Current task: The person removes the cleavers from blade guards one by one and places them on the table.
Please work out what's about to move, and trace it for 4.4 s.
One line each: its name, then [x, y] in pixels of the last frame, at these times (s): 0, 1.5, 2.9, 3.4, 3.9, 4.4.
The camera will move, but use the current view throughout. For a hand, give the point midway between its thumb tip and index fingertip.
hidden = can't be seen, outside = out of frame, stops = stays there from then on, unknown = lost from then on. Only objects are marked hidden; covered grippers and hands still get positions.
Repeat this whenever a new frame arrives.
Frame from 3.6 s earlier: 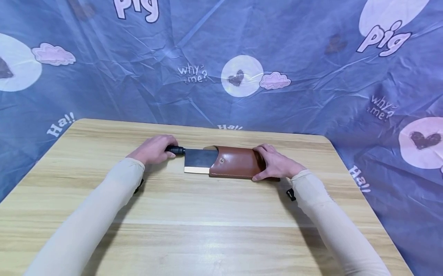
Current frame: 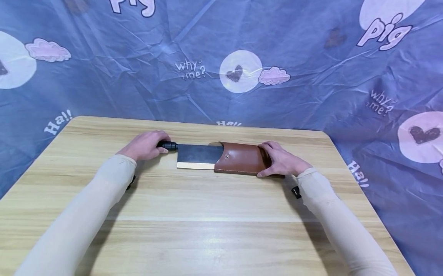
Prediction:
black-handled cleaver: [191, 154] [189, 154] [184, 151] [177, 152] [171, 152] [170, 153]
brown leather blade guard: [247, 159] [250, 160] [258, 158] [264, 158] [270, 159] [271, 160]
left hand: [170, 147] [167, 147] [157, 144] [149, 144] [142, 146] [143, 147]
right hand: [263, 160] [266, 162] [277, 162] [284, 161] [290, 164] [290, 165]

